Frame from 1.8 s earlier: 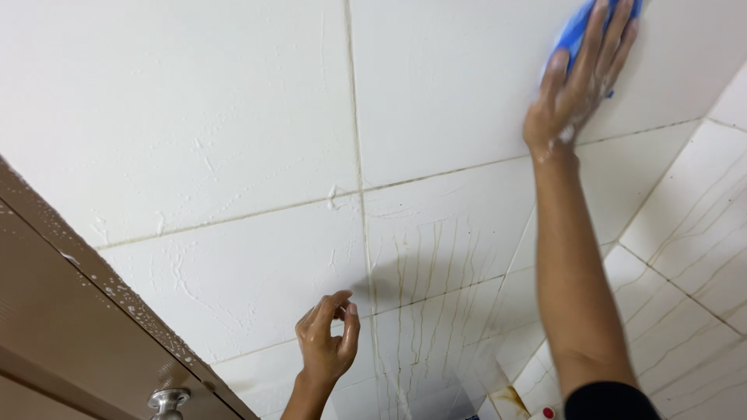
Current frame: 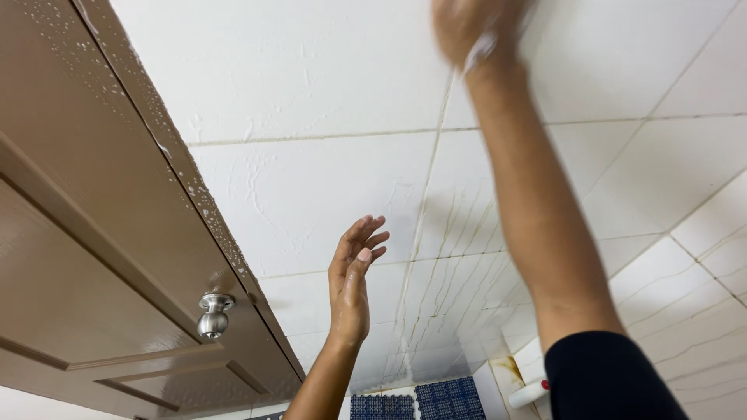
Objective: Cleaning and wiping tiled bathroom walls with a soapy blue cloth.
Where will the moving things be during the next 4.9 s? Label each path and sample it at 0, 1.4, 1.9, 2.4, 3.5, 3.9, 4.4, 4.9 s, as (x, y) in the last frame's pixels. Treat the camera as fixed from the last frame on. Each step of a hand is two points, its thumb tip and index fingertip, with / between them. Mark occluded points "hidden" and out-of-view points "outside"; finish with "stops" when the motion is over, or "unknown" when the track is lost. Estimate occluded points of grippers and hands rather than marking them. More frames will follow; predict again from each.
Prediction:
blue striped cloth: hidden hidden hidden (643, 22) (735, 14) (689, 80) (555, 243) (483, 272)
left hand: (365, 250)/(368, 216) (511, 228)/(509, 214) (493, 227)/(492, 218) (524, 221)/(521, 212) (614, 204)/(611, 194) (605, 211)/(602, 203) (562, 244)/(551, 248) (469, 256)/(453, 273)

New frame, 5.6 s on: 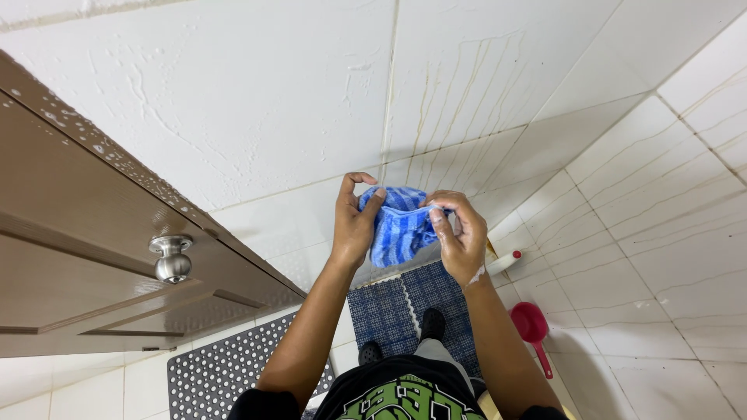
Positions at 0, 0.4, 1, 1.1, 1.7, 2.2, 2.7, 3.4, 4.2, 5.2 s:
blue striped cloth: (400, 225) (411, 237) (442, 229) (455, 227) (643, 97) outside outside outside outside outside
left hand: (382, 188)/(376, 185) (418, 227)/(405, 236) (420, 222)/(384, 222) (421, 193)/(390, 205) (660, 80)/(664, 73) outside outside (621, 12)/outside outside outside
right hand: (429, 212)/(429, 206) (419, 217)/(428, 197) (468, 221)/(480, 217) (487, 210)/(501, 208) (661, 109)/(689, 93) outside outside outside (598, 11)/outside outside

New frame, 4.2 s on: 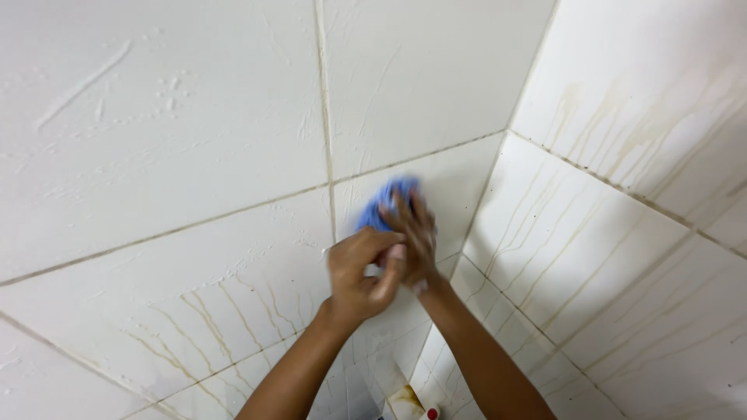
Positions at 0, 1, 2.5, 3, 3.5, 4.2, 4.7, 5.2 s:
blue striped cloth: (390, 210) (451, 86) outside outside (462, 19) (306, 90) (237, 125) (256, 198)
left hand: (391, 237)/(395, 233) (432, 84)/(427, 62) (325, 70)/outside (310, 123)/(237, 20) (306, 216)/(254, 151) (312, 213)/(372, 194) (224, 309)/(261, 281) (218, 367)/(239, 346)
right hand: (372, 240)/(381, 205) (476, 94)/(481, 77) outside outside (419, 24)/outside (265, 132)/(275, 61) (196, 182)/(192, 108) (233, 224)/(240, 168)

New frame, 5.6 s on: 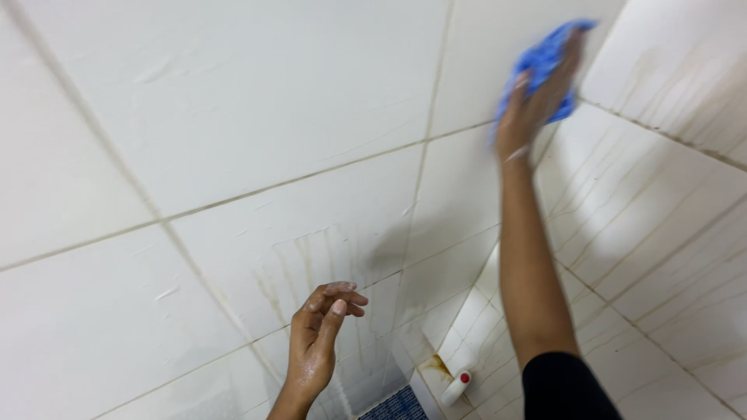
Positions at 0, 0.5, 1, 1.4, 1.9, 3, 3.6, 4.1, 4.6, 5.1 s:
blue striped cloth: (544, 79) outside outside outside outside (326, 155) (279, 50) outside (518, 25) (314, 153)
left hand: (341, 300)/(354, 289) (429, 269)/(431, 259) (446, 232)/(447, 224) (443, 238)/(444, 229) (425, 299)/(425, 288) (371, 308)/(368, 292) (314, 253)/(298, 223) (373, 56)/outside (326, 159)/(296, 91) (301, 201)/(244, 136)
right hand: (526, 78)/(575, 43) outside outside outside outside (294, 200)/(283, 161) (244, 122)/(211, 73) outside (478, 46)/outside (261, 185)/(260, 134)

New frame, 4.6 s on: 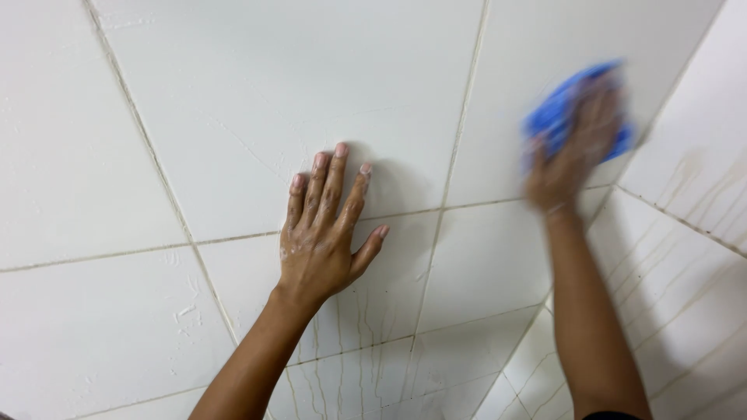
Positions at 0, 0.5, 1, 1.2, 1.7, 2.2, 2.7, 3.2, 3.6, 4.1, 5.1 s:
blue striped cloth: (579, 117) (377, 219) (262, 237) (205, 246) (63, 252) outside (25, 135) (224, 60) (352, 28) (457, 84) (551, 193)
left hand: (387, 225)/(368, 167) (360, 260)/(322, 200) (165, 339)/(100, 278) (121, 367)/(55, 306) (65, 416)/outside outside (96, 408)/(30, 353) (219, 312)/(171, 254) (275, 275)/(225, 224) (326, 269)/(281, 223) (391, 288)/(359, 242)
right hand: (539, 134)/(580, 86) (328, 243)/(334, 199) unknown

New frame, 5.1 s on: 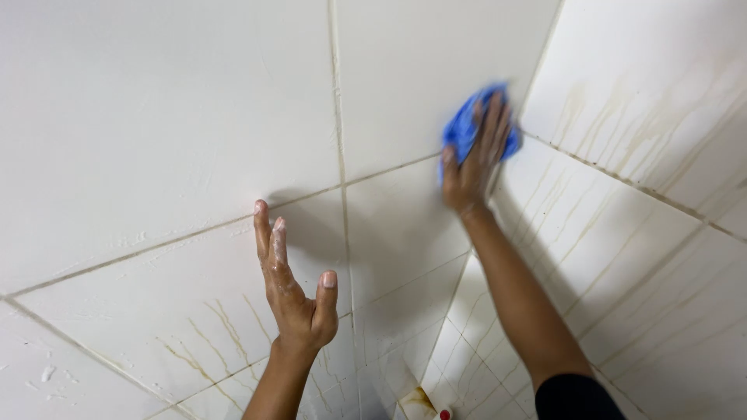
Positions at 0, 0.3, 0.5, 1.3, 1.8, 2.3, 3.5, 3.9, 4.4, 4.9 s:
blue striped cloth: (480, 132) (499, 41) (504, 131) (473, 349) (478, 226) (462, 270) (422, 283) (414, 369) (447, 270) (422, 223)
left hand: (326, 263)/(277, 219) (339, 289)/(294, 247) (339, 326)/(302, 283) (353, 386)/(336, 354) (382, 363)/(364, 331) (413, 354)/(393, 318) (360, 419)/(348, 388) (407, 376)/(404, 366) (429, 295)/(429, 278) (374, 336)/(361, 317)
right hand: (448, 139)/(481, 92) (503, 27)/(518, 2) (476, 138)/(514, 99) (485, 341)/(474, 334) (466, 232)/(484, 206) (447, 279)/(468, 248) (415, 291)/(435, 266) (437, 351)/(419, 348) (430, 311)/(442, 284) (409, 266)/(413, 234)

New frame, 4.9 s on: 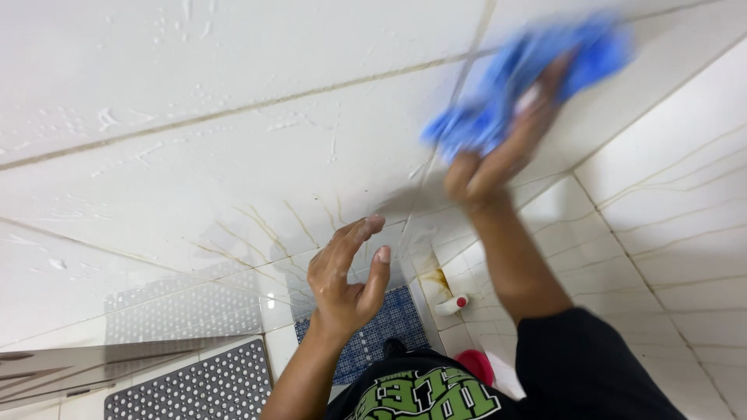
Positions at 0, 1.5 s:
blue striped cloth: (525, 84) (335, 220)
left hand: (383, 246)/(371, 221) (179, 387)/(164, 365)
right hand: (469, 151)/(502, 102) (312, 230)/(317, 206)

